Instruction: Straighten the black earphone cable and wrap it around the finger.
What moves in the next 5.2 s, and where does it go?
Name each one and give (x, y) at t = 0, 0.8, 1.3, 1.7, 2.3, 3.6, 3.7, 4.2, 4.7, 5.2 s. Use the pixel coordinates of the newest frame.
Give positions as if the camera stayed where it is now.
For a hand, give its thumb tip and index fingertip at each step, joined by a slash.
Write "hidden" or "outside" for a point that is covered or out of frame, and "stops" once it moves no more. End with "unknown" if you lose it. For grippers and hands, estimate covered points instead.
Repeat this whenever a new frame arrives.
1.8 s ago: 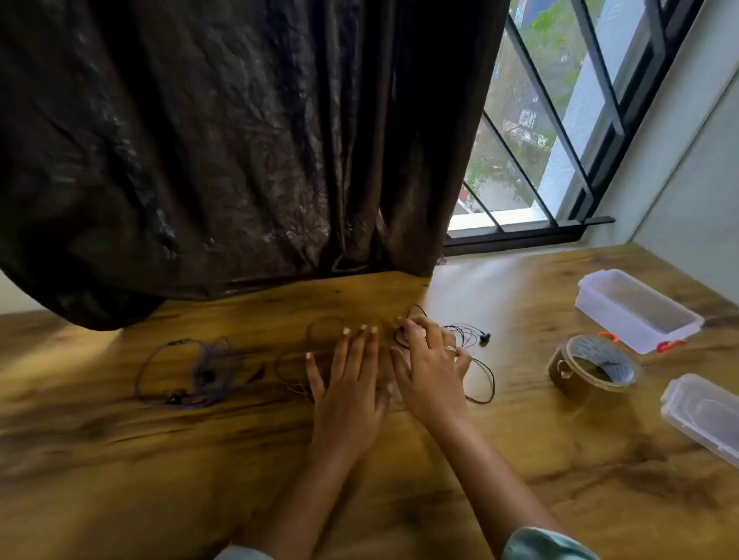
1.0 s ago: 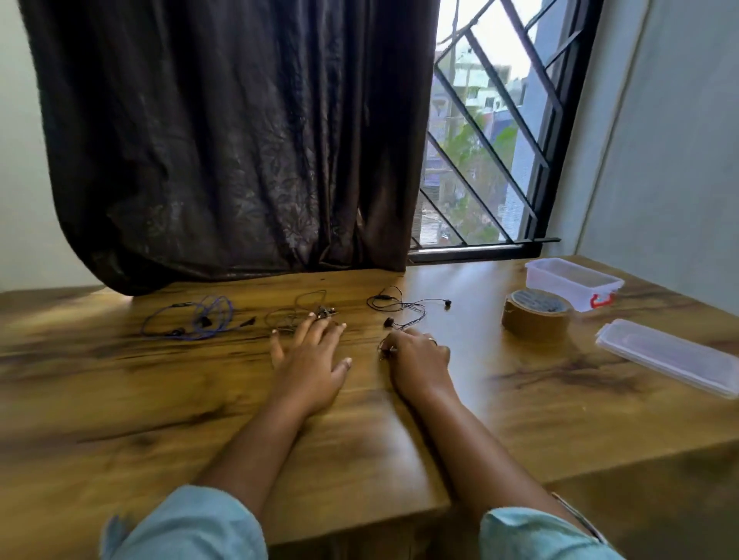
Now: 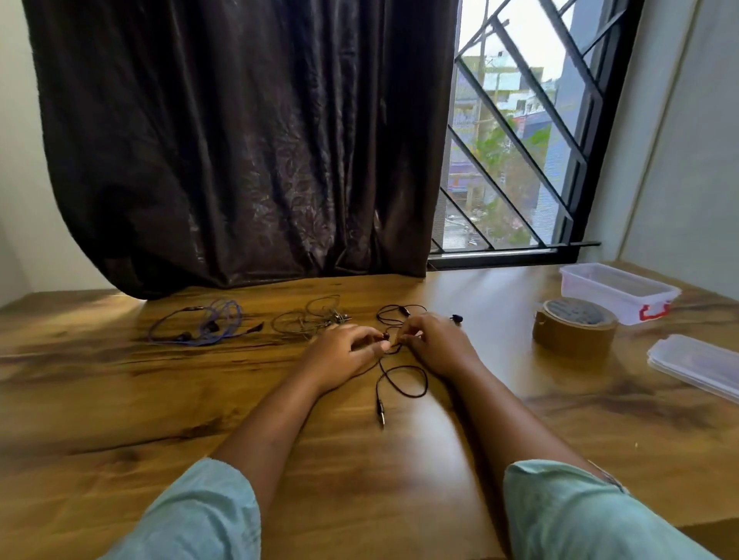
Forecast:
black wired earphones: (396, 356) (382, 338) (383, 335) (409, 342) (418, 336) (375, 344) (374, 343) (370, 351) (402, 361) (403, 338)
left hand: (388, 341)/(384, 332) (354, 340)/(357, 336) (354, 297)/(368, 318) (382, 349)/(385, 351) (375, 334)/(380, 334) (347, 293)/(349, 261) (341, 301)/(351, 266) (341, 323)/(355, 310) (377, 359)/(358, 347) (362, 338)/(352, 335)
right hand: (402, 334)/(398, 336) (388, 331)/(384, 335) (373, 306)/(380, 321) (425, 314)/(408, 301) (445, 316)/(431, 311) (360, 301)/(347, 267) (363, 307)/(350, 267) (363, 340)/(360, 340) (368, 345)/(360, 343) (472, 294)/(457, 291)

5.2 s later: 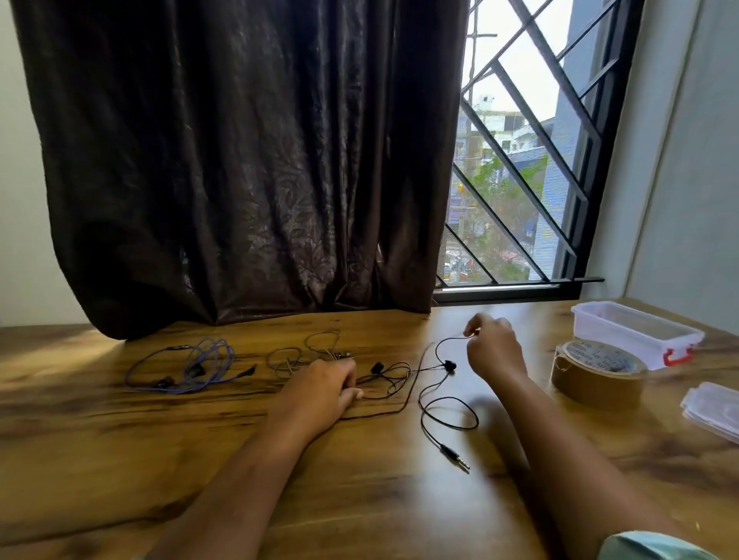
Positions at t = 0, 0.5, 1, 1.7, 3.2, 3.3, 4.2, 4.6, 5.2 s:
black wired earphones: (413, 387) (394, 386) (395, 377) (420, 396) (403, 405) (405, 403) (414, 407) (395, 403) (400, 404)
left hand: (367, 386)/(356, 383) (355, 351)/(348, 358) (368, 329)/(360, 313) (346, 318)/(362, 335) (302, 318)/(306, 318) (305, 330)/(311, 328) (368, 338)/(381, 363) (356, 322)/(379, 308) (360, 333)/(365, 348)
right hand: (486, 336)/(469, 332) (385, 347)/(378, 348) (383, 337)/(361, 337) (429, 307)/(424, 302) (423, 324)/(425, 339) (440, 321)/(436, 333) (416, 315)/(408, 313) (369, 329)/(350, 325) (422, 307)/(408, 310)

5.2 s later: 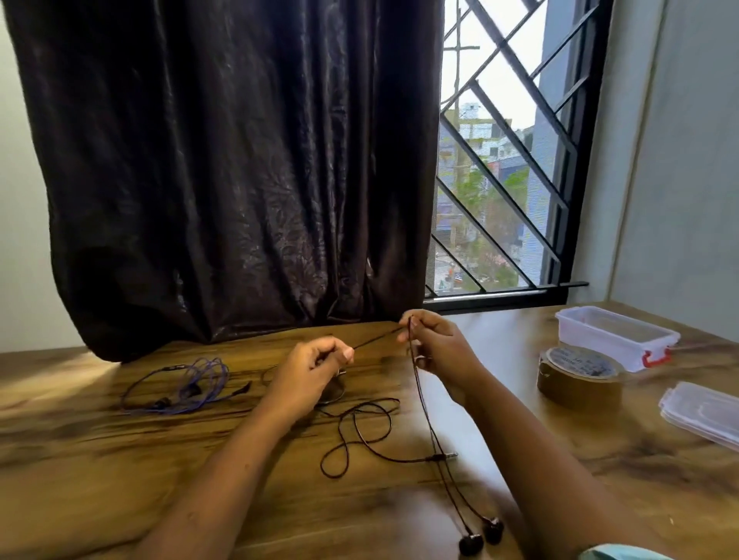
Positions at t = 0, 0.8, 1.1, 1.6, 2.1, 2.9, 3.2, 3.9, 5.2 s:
black wired earphones: (390, 416) (392, 415) (405, 412) (423, 407) stops
left hand: (350, 348)/(355, 363) (341, 347)/(346, 354) (341, 346)/(345, 354) (343, 350)/(345, 360) (350, 353)/(352, 364) (342, 354)/(347, 365) (339, 350)/(344, 362) (356, 358)/(360, 372) (365, 364)/(391, 385)
right hand: (409, 320)/(396, 324) (398, 333)/(390, 349) (386, 365)/(377, 325) (433, 341)/(417, 337) (422, 327)/(418, 339) (429, 329)/(417, 344) (447, 352)/(433, 335) (420, 333)/(408, 341) (391, 322)/(393, 328)

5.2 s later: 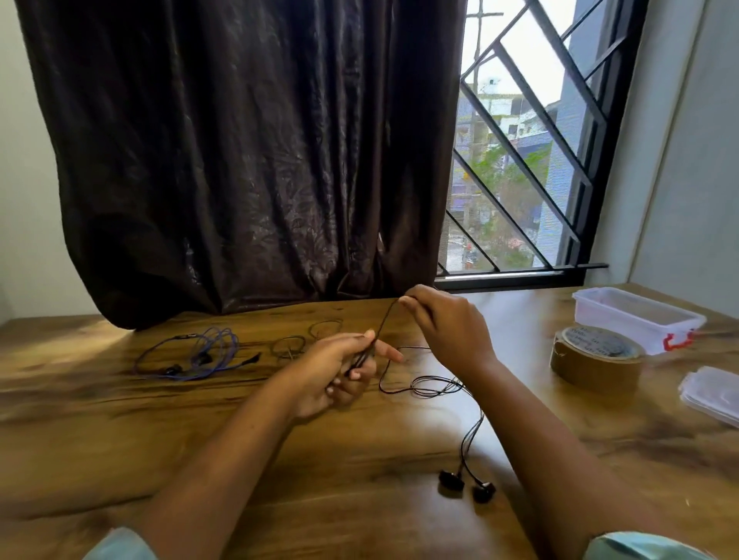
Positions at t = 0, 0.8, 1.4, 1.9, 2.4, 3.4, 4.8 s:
black wired earphones: (432, 386) (426, 385) (427, 385) (349, 345) (421, 382) (424, 387) (356, 344)
left hand: (375, 337)/(400, 359) (381, 363)/(404, 366) (382, 378)/(406, 386) (331, 292)/(342, 272) (371, 343)/(393, 336) (344, 327)/(354, 312) (361, 308)/(396, 303)
right hand: (402, 295)/(404, 302) (436, 296)/(430, 309) (464, 307)/(445, 312) (367, 362)/(372, 364) (390, 300)/(392, 302) (359, 333)/(356, 342) (377, 325)/(368, 335)

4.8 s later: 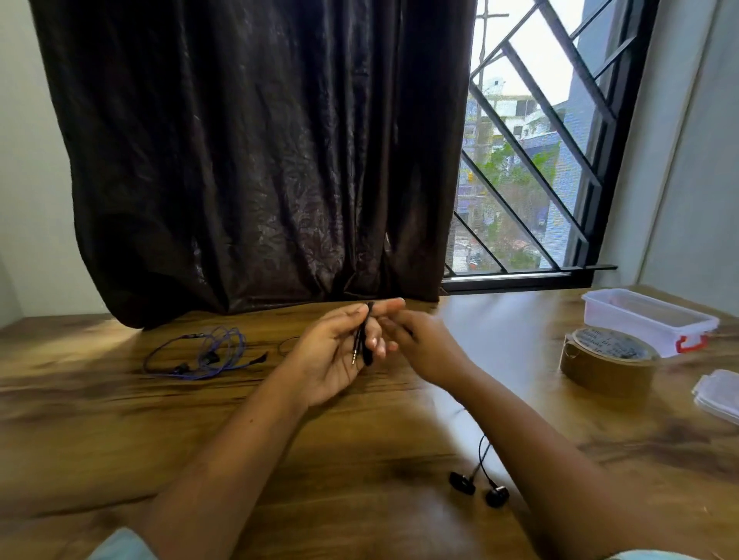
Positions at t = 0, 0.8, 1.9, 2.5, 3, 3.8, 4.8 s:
left hand: (370, 308)/(406, 303) (374, 323)/(410, 336) (371, 314)/(384, 348) (351, 296)/(381, 293) (356, 300)/(367, 322) (362, 313)/(373, 332) (356, 308)/(368, 323)
right hand: (385, 326)/(376, 335) (391, 304)/(387, 313) (370, 317)/(371, 318) (367, 318)/(349, 327) (360, 320)/(355, 331) (363, 332)/(366, 353) (372, 320)/(361, 327)

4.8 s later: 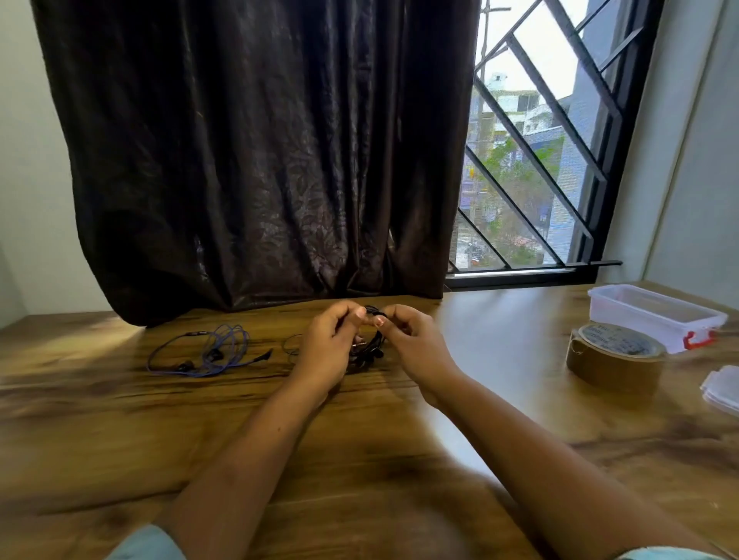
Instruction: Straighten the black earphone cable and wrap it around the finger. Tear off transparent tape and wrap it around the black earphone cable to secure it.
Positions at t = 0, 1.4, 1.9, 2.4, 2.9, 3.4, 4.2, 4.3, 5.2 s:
black wired earphones: (366, 339) (366, 340) (362, 342) (366, 346) (397, 386) (400, 388) stops
brownish roll of packing tape: (615, 357) (615, 357) (615, 357) (615, 357) (615, 357) (615, 357) (622, 353) (623, 355) (589, 359)
left hand: (361, 304)/(373, 320) (355, 308)/(367, 323) (340, 307)/(353, 323) (346, 315)/(359, 326) (382, 372)/(377, 381) (380, 362)/(372, 367) (544, 411)/(531, 414) (559, 397)/(559, 392) (532, 352)/(550, 349)
right hand: (377, 316)/(366, 324) (376, 338)/(371, 335) (384, 329)/(365, 321) (369, 340)/(362, 348) (405, 367)/(409, 368) (406, 358)/(412, 366) (616, 376)/(612, 347) (609, 372)/(599, 347) (580, 374)/(562, 359)

